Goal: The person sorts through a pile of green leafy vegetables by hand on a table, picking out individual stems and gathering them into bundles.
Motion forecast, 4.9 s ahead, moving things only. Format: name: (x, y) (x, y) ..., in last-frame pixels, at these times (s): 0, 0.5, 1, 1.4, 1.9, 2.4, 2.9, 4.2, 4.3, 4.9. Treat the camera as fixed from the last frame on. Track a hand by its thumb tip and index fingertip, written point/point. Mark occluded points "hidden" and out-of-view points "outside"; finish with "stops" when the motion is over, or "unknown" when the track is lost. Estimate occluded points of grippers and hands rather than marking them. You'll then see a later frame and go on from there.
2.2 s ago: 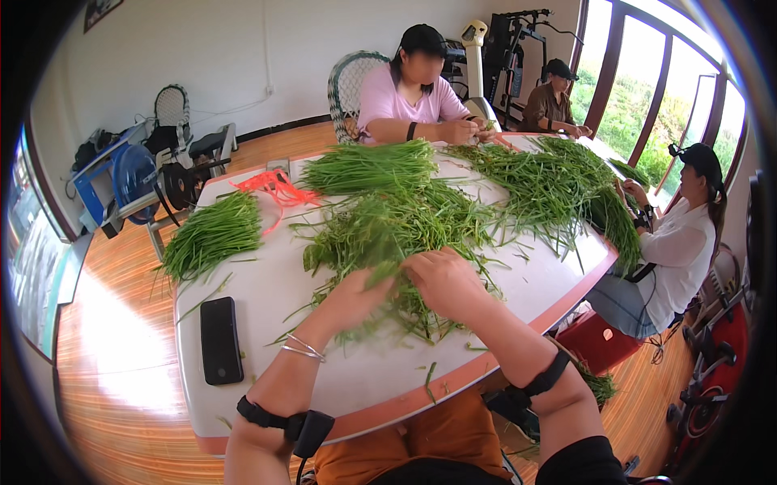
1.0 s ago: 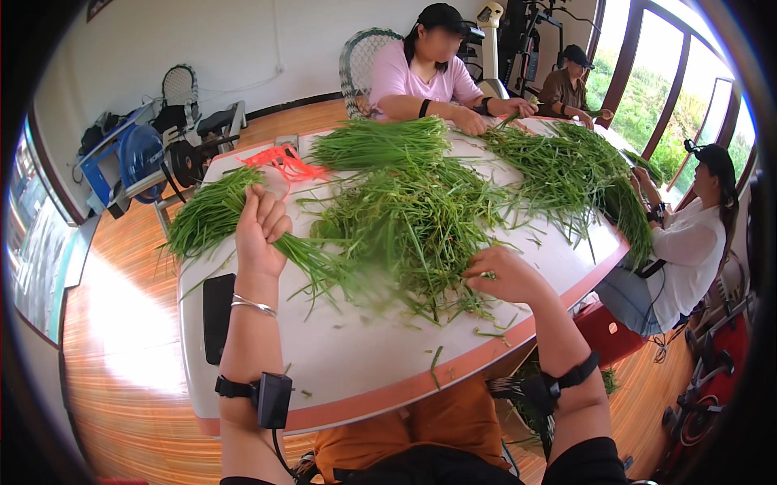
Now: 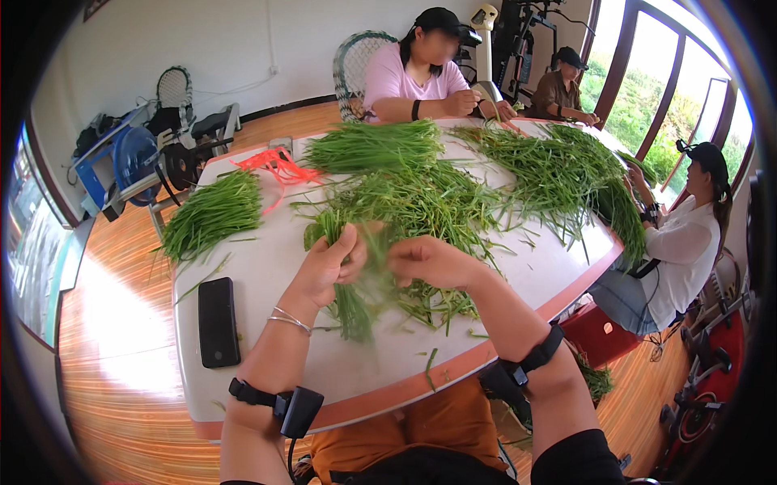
bundle of green chive stems: (344, 276) (328, 260) (311, 258) (333, 276) (351, 280) (353, 278) (358, 287) (354, 289) (350, 286) (337, 274)
left hand: (357, 225)/(378, 231) (312, 207)/(323, 219) (286, 200)/(293, 209) (341, 226)/(359, 230) (376, 238)/(389, 236) (373, 239)/(380, 237) (390, 265)/(382, 273) (386, 255)/(379, 280) (381, 251)/(370, 277) (343, 228)/(352, 234)
right hand: (390, 266)/(385, 272) (421, 273)/(414, 279) (484, 240)/(473, 223) (462, 232)/(466, 233) (422, 232)/(415, 219) (392, 269)/(394, 250) (408, 268)/(401, 257) (455, 255)/(454, 251) (465, 258)/(465, 254) (393, 189)/(398, 187)

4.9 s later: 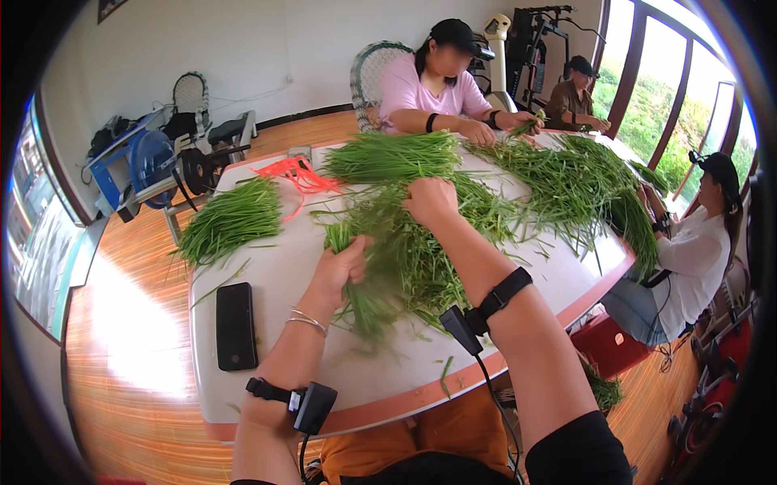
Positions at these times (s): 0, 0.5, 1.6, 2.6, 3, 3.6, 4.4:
bundle of green chive stems: (354, 281) (357, 281) (330, 278) (357, 279) (332, 271) (335, 279) (382, 302)
left hand: (362, 236)/(370, 242) (364, 236)/(380, 240) (336, 229)/(342, 234) (383, 239)/(383, 237) (329, 215)/(339, 209) (334, 224)/(350, 221) (425, 285)/(419, 278)
right hand: (410, 199)/(414, 197) (460, 200)/(465, 202) (433, 271)/(435, 264) (420, 264)/(416, 262) (493, 275)/(489, 261) (508, 216)/(503, 215) (432, 282)/(431, 275)

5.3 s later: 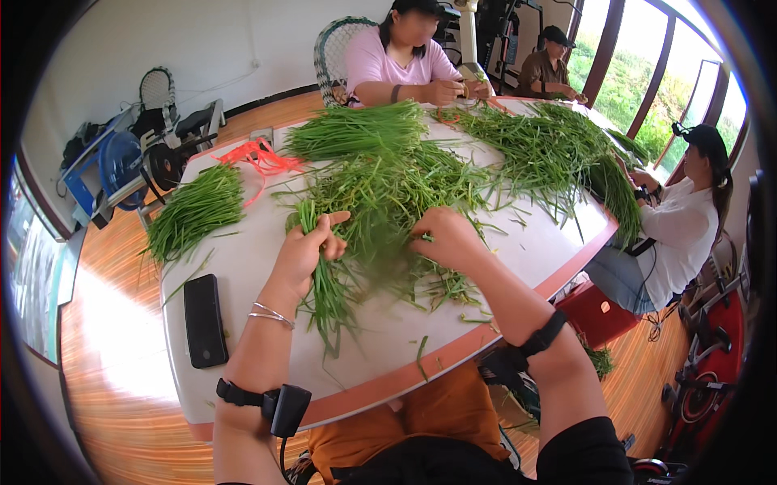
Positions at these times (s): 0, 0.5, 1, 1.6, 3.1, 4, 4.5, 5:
bundle of green chive stems: (322, 273) (331, 270) (332, 277) (330, 268) (313, 270) (318, 243) (341, 248) (360, 268)
left hand: (326, 212)/(346, 218) (362, 230)/(366, 227) (366, 244)/(361, 248) (365, 231)/(363, 209) (312, 209)/(327, 202) (309, 183)/(327, 183) (325, 189)/(343, 187) (358, 201)/(375, 201)
right hand: (415, 243)/(419, 230) (393, 235)/(382, 238) (441, 228)/(428, 206) (406, 238)/(396, 238) (459, 262)/(447, 256) (500, 239)/(501, 231) (458, 228)/(466, 207) (471, 296)/(462, 247)

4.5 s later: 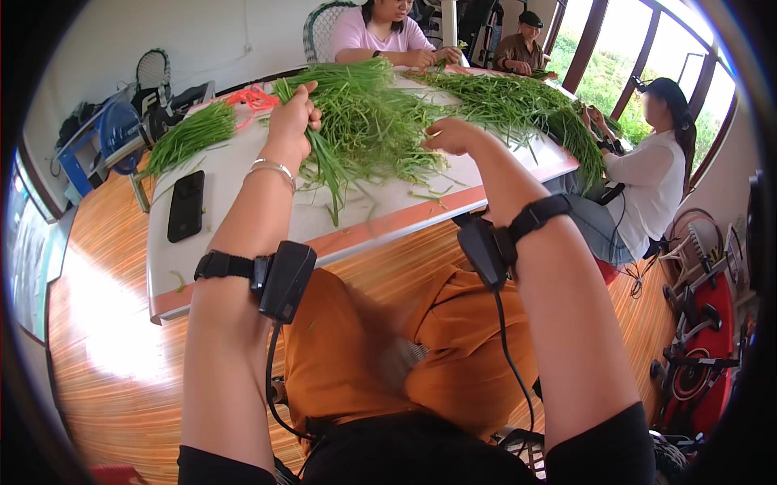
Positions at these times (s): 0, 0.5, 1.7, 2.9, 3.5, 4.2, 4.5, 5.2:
bundle of green chive stems: (311, 143) (326, 163) (323, 174) (329, 176) (325, 167) (327, 171) (342, 177) (334, 174)
left hand: (302, 94)/(316, 96) (327, 109)/(341, 112) (323, 132)/(336, 135) (343, 134)/(346, 134) (321, 124)/(328, 139) (329, 130)/(330, 141) (360, 137)/(369, 143) (347, 138)/(350, 144)
right hand: (414, 146)/(424, 136) (426, 200)/(420, 166) (398, 135)/(406, 134) (373, 127)/(371, 129) (369, 149)/(367, 149) (437, 157)/(439, 155) (413, 142)/(412, 139) (381, 137)/(379, 139)

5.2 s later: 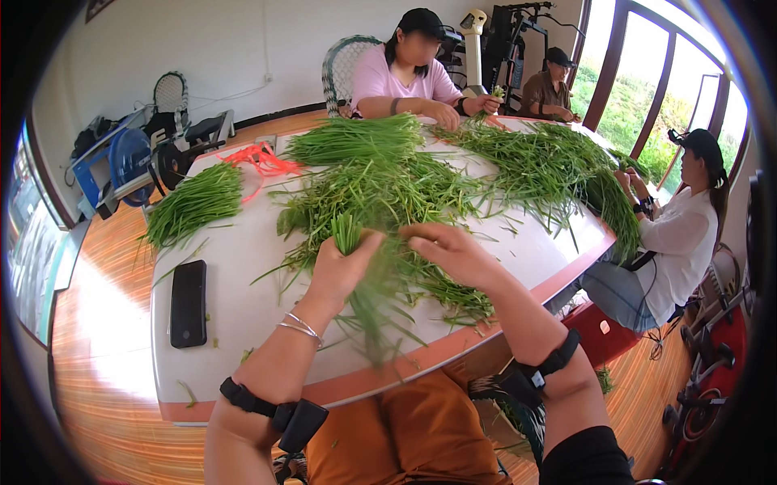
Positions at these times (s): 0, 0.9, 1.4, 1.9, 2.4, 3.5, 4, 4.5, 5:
bundle of green chive stems: (359, 281) (354, 272) (370, 288) (382, 306) (346, 283) (307, 254) (313, 266) (320, 266) (328, 270)
left hand: (376, 237)/(379, 243) (348, 214)/(369, 222) (390, 242)/(402, 256) (422, 277)/(400, 299) (344, 218)/(360, 233) (292, 198)/(305, 207) (291, 204)/(297, 221) (327, 211)/(311, 233) (348, 219)/(345, 230)
right hand: (418, 238)/(415, 236) (406, 285)/(395, 289) (460, 250)/(450, 258) (434, 279)/(426, 269) (480, 273)/(484, 261) (402, 203)/(395, 210) (450, 221)/(455, 222) (458, 251)/(458, 240) (467, 204)/(452, 175)

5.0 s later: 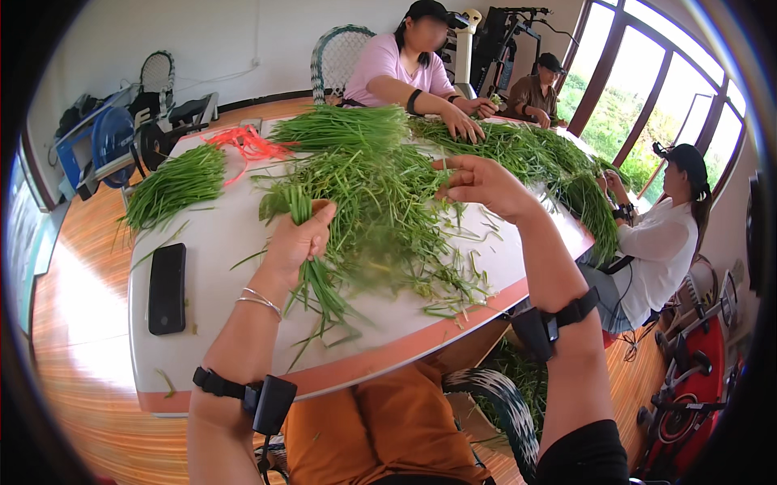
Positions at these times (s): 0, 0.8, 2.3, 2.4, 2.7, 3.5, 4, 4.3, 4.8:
bundle of green chive stems: (311, 257) (323, 258) (356, 213) (354, 213) (361, 212) (290, 198) (368, 221) (351, 213) (355, 218)
left hand: (334, 207)/(330, 218) (335, 201)/(344, 212) (381, 156)/(403, 175) (377, 155)/(399, 173) (394, 159)/(400, 167) (284, 126)/(293, 126) (417, 198)/(408, 196) (399, 180)/(391, 180) (401, 178)/(403, 188)
right hand: (452, 198)/(439, 170) (419, 238)/(409, 240) (464, 153)/(449, 168) (464, 159)/(448, 175) (457, 179)/(439, 193) (410, 276)/(415, 266) (422, 216)/(417, 185) (437, 235)/(425, 207) (422, 208)/(419, 207)

